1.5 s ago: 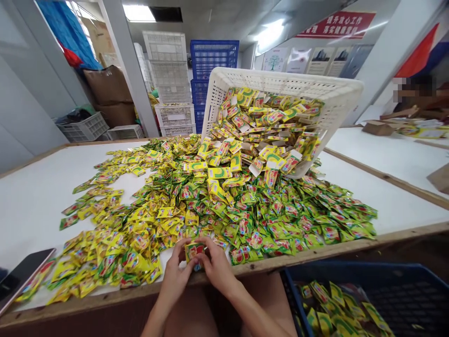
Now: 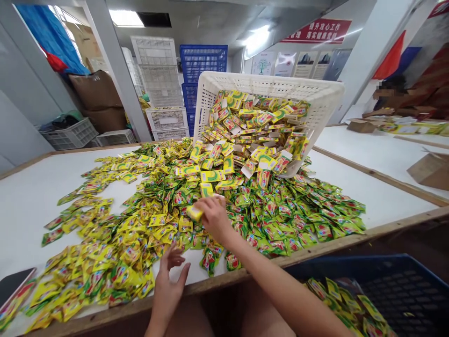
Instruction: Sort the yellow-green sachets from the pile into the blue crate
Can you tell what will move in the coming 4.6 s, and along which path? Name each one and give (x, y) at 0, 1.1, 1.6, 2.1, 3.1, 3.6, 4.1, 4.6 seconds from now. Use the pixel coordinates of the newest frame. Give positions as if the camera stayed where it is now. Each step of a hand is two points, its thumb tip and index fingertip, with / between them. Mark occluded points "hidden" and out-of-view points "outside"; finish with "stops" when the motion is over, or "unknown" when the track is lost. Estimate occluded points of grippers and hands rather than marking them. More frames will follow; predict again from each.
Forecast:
small yellow-green carton: (201, 210) (177, 260) (173, 261) (174, 266) (173, 263) (180, 268) (190, 263) (196, 262)
bunch of yellow-green sachets: (210, 258) (210, 258) (206, 261) (205, 251) (204, 246) (201, 247) (205, 241) (208, 241)
left hand: (187, 264)/(177, 246) (186, 267)/(183, 257) (181, 265)/(181, 257) (178, 265)/(181, 257) (177, 264)/(180, 255) (180, 264)/(182, 250) (193, 260)/(196, 251) (197, 258)/(198, 249)
right hand: (202, 216)/(194, 210) (207, 251)/(203, 244) (205, 270)/(206, 257) (203, 251)/(207, 245) (205, 244)/(207, 237) (204, 244)/(209, 243) (207, 242)/(205, 237) (206, 245)/(208, 236)

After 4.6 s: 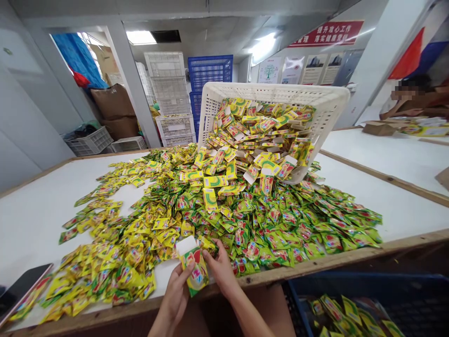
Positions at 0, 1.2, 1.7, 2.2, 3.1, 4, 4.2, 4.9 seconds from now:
bunch of yellow-green sachets: (207, 245) (198, 253) (200, 251) (198, 248) hidden hidden hidden hidden
left hand: (195, 262)/(197, 253) (209, 266)/(210, 264) (207, 263)/(209, 264) (202, 257)/(205, 259) (199, 256)/(201, 243) (197, 255)/(197, 246) (196, 254)/(187, 242) (197, 257)/(198, 252)
right hand: (204, 250)/(208, 241) (209, 254)/(204, 253) (205, 256)/(199, 247) (204, 250)/(204, 247) (197, 249)/(200, 251) (197, 249)/(195, 243) (205, 253)/(207, 245) (205, 252)/(201, 251)

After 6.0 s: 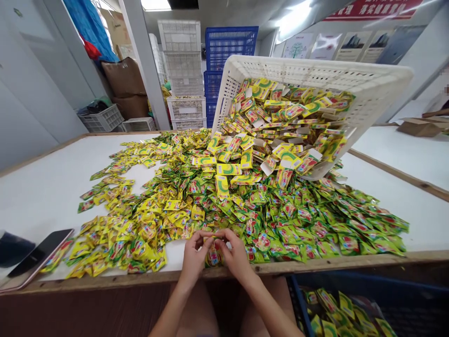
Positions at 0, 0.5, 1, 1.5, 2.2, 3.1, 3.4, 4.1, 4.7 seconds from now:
small yellow-green carton: (213, 251) (214, 252) (212, 246) (316, 274) hidden hidden hidden hidden hidden
small yellow-green carton: (222, 186) (222, 186) (222, 186) (222, 186) (219, 185) (205, 246) stops
bunch of yellow-green sachets: hidden hidden hidden hidden hidden (236, 205) (241, 200) (219, 218) (216, 224)
left hand: (212, 239)/(212, 236) (211, 241)/(211, 237) (216, 246)/(209, 229) (214, 246)/(211, 232) (211, 249)/(212, 240) (212, 249)/(209, 238) (214, 248)/(211, 237) (208, 246)/(207, 237) (207, 246)/(206, 234)
right hand: (218, 238)/(215, 238) (219, 241)/(217, 236) (220, 242)/(216, 237) (323, 272)/(315, 261) (217, 196)/(223, 186) (235, 209)/(234, 199) (239, 203)/(239, 197) (219, 216)/(216, 214) (210, 228)/(211, 220)

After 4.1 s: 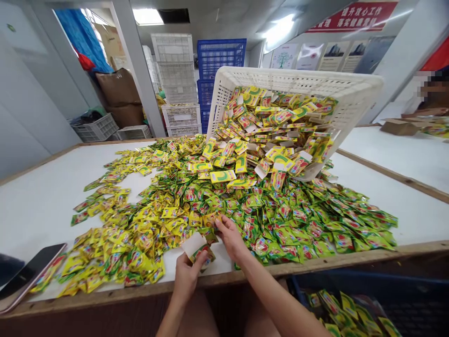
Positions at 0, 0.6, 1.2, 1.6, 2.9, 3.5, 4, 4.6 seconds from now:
small yellow-green carton: (199, 251) (199, 251) (187, 250) (197, 257) (202, 260) (203, 259) (202, 256) (204, 255)
bunch of yellow-green sachets: (216, 223) (213, 230) (215, 231) (198, 236) (201, 243) (200, 247) hidden hidden
left hand: (206, 252)/(205, 244) (205, 253)/(204, 240) (195, 246)/(194, 237) (209, 252)/(203, 245) (213, 251)/(211, 246) (215, 255)/(210, 252) (212, 251)/(209, 245) (211, 248)/(205, 233)
right hand: (216, 221)/(213, 219) (207, 234)/(208, 226) (215, 230)/(217, 224) (204, 233)/(195, 231) (205, 238)/(206, 235) (205, 247)/(205, 241) (206, 242)/(208, 247) (211, 249)/(211, 237)

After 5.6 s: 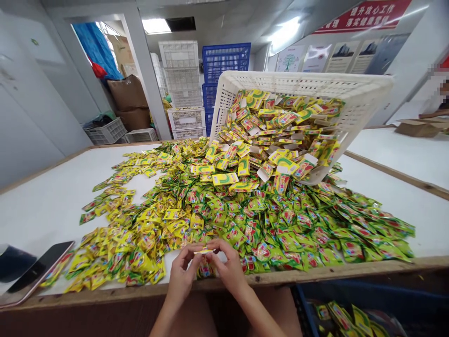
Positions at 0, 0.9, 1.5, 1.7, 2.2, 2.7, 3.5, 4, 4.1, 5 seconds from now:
small yellow-green carton: (205, 262) (205, 262) (205, 260) (205, 259) (205, 261) (204, 262) (340, 297) hidden hidden hidden
small yellow-green carton: (241, 186) (241, 186) (241, 186) (241, 186) (241, 186) (241, 186) (241, 186) (234, 202) (236, 201) (182, 256)
left hand: (201, 253)/(203, 250) (201, 251)/(202, 247) (201, 248)/(202, 248) (201, 247)/(203, 245) (200, 255)/(204, 252) (201, 255)/(198, 252) (196, 264)/(198, 257) (202, 263)/(205, 254) (201, 261)/(200, 244) (195, 255)/(192, 244)
right hand: (210, 252)/(208, 250) (210, 248)/(209, 248) (208, 245)/(210, 246) (209, 245)/(210, 245) (211, 251)/(210, 251) (210, 257)/(210, 258) (343, 289)/(335, 286) (252, 223)/(237, 215) (249, 215)/(235, 205) (204, 231)/(203, 228)

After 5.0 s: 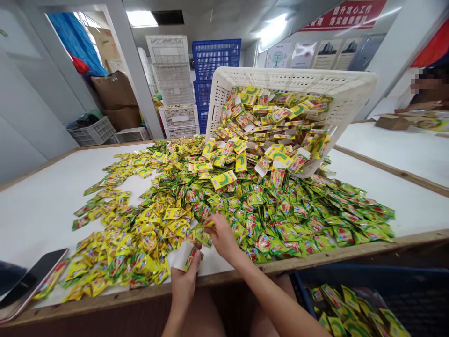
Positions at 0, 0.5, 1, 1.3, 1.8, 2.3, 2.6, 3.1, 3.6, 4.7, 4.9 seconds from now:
small yellow-green carton: (187, 256) (194, 252) (207, 251) (208, 250) (207, 255) (206, 259) (208, 259) (209, 251) (204, 258) (268, 269) (311, 253)
bunch of yellow-green sachets: (206, 227) (228, 231) (229, 228) (210, 221) (203, 234) (204, 241) (206, 242) hidden hidden hidden hidden
left hand: (200, 254)/(196, 243) (204, 250)/(201, 241) (217, 255)/(216, 245) (221, 247)/(218, 246) (219, 249)/(217, 247) (220, 252)/(218, 247) (223, 253)/(220, 250) (210, 247)/(201, 237) (200, 249)/(199, 241) (191, 251)/(190, 242) (199, 250)/(200, 245)
right hand: (207, 229)/(206, 226) (236, 232)/(231, 233) (233, 229)/(235, 229) (217, 225)/(214, 218) (210, 235)/(204, 234) (209, 240)/(203, 236) (210, 240)/(209, 239) (219, 246)/(217, 236) (209, 244)/(203, 242) (269, 257)/(262, 255) (303, 250)/(299, 246)

